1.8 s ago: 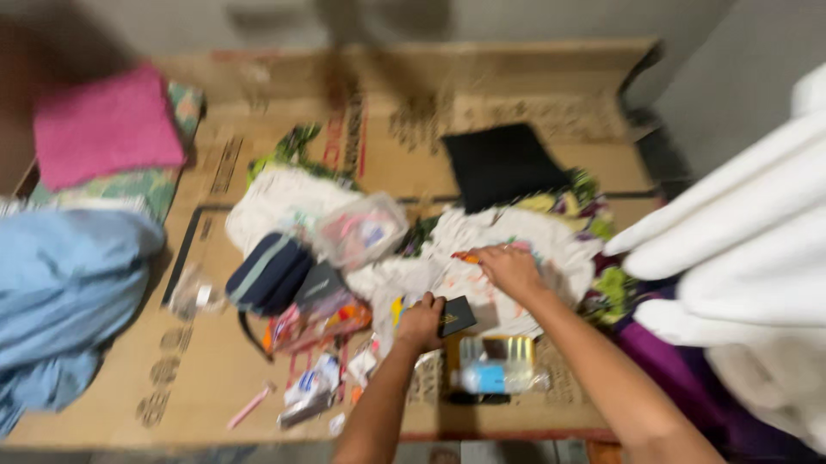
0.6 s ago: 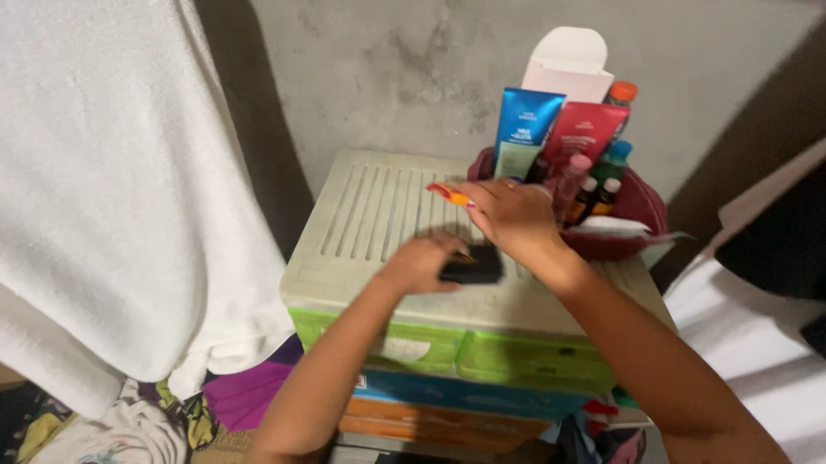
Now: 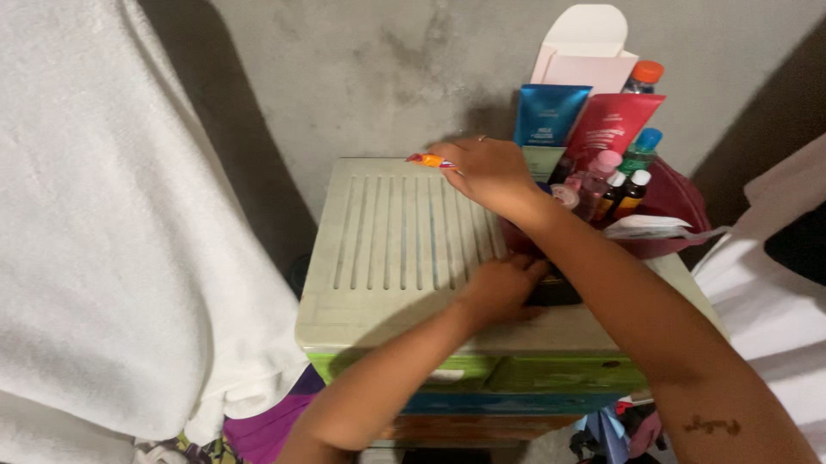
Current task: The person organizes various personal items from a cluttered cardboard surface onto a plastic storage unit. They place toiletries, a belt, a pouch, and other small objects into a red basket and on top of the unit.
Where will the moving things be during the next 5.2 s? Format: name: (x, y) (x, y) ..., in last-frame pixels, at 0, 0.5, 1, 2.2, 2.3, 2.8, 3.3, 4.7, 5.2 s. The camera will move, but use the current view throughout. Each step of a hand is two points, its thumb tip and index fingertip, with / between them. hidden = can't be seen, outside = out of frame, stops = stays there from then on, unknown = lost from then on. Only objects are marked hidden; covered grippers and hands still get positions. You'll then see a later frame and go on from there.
small black Oruss box: (552, 286) (576, 291) (586, 280) (576, 281) stops
orange Magic Flakes packet: (432, 161) (362, 171) stops
left hand: (539, 311)/(546, 264) (544, 308)/(554, 282) (552, 299)/(561, 274) (369, 339)/(335, 306) (298, 415)/(246, 390) outside unknown
right hand: (445, 169)/(433, 148) (372, 169)/(360, 166) (368, 182)/(360, 167) (508, 354)/(503, 308) (452, 394)/(439, 347) outside outside outside outside

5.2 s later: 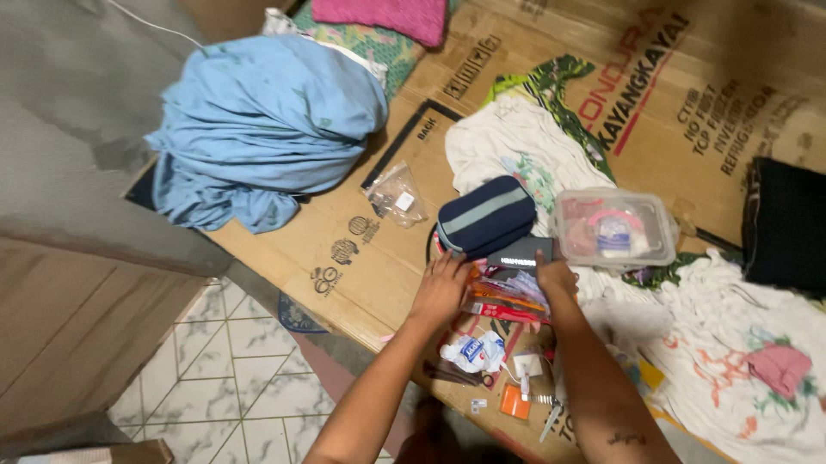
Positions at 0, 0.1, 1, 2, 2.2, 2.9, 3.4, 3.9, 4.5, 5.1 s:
flat black Bostanten box: (520, 256) (513, 266) (626, 331) hidden hidden hidden hidden outside outside outside
clear toiletry bag with pink and orange contents: (506, 293) (507, 316) (516, 404) stops
left hand: (470, 287)/(468, 264) (473, 286)/(476, 261) (626, 308)/(601, 297) unknown
right hand: (536, 252)/(556, 262) (523, 262)/(549, 269) (693, 353)/(706, 328) unknown

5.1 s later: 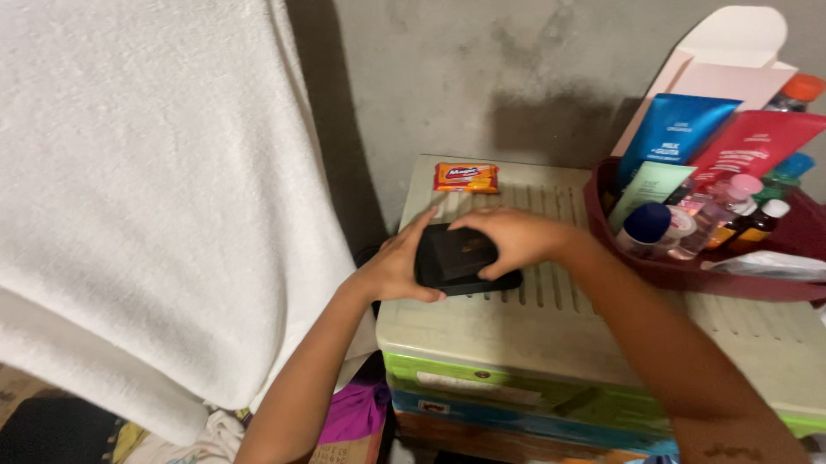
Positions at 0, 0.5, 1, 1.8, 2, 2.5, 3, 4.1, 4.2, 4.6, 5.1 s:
small black Oruss box: (465, 250) (445, 259) (453, 270) (438, 304) stops
flat black Bostanten box: (467, 262) (453, 267) (456, 277) (456, 307) stops
left hand: (437, 301)/(431, 207) (422, 306)/(429, 216) (421, 317)/(433, 228) (397, 314)/(375, 231) (328, 365)/(289, 313) outside unknown
right hand: (488, 278)/(452, 228) (456, 297)/(433, 238) (459, 312)/(442, 247) (496, 299)/(486, 229) (475, 350)/(462, 308) outside outside outside outside outside outside

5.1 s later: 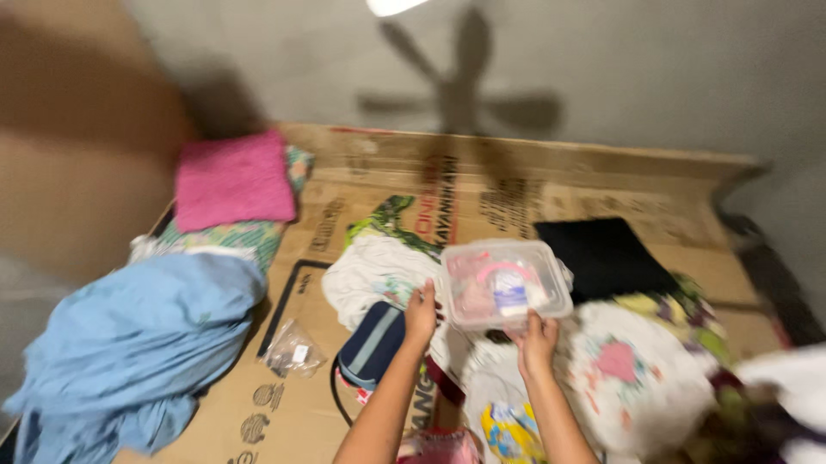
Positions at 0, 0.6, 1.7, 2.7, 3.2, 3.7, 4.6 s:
clear plastic container with pink handle: (505, 282) (756, 416) hidden outside outside outside outside
left hand: (429, 286)/(435, 297) (687, 372)/(677, 368) unknown
right hand: (530, 314)/(529, 313) outside unknown

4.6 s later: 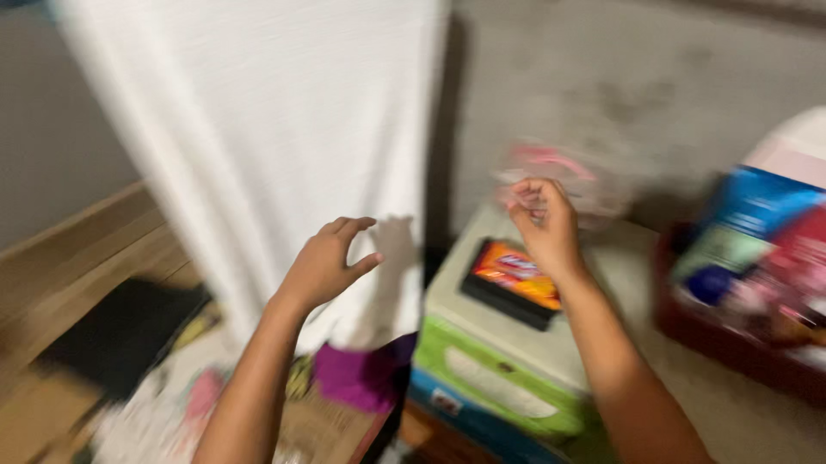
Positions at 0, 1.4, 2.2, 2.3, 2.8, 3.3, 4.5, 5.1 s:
clear plastic container with pink handle: (561, 183) (561, 183) (561, 183) (561, 183) (561, 183) (561, 183) (561, 183) (536, 198)
navy pouch with light blue stripe: hidden outside outside outside outside outside (552, 154) (577, 134)
left hand: (379, 259)/(369, 224) outside outside outside outside (207, 415)/(237, 414) (509, 108)/(516, 114) (493, 145)/(488, 147)
right hand: (509, 203)/(516, 191) outside outside outside outside (440, 454)/(422, 448) (614, 156)/(611, 155) (586, 194)/(597, 178)

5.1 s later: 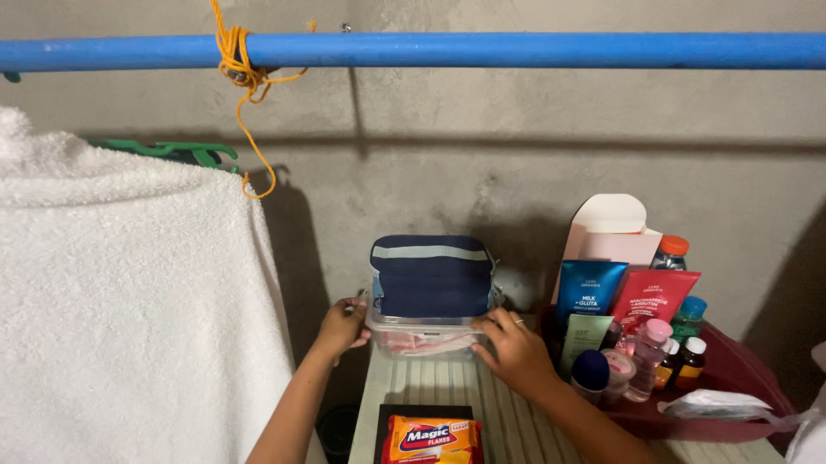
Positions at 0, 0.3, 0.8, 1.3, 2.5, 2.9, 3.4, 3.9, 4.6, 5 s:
clear plastic container with pink handle: (427, 330) (434, 327) (425, 342) (497, 408) hidden hidden hidden hidden hidden hidden
left hand: (365, 306)/(361, 304) (375, 301)/(371, 294) (350, 309)/(345, 292) outside unknown
right hand: (474, 347)/(477, 325) (490, 334)/(481, 324) (479, 345)/(478, 334) outside/(434, 432) unknown

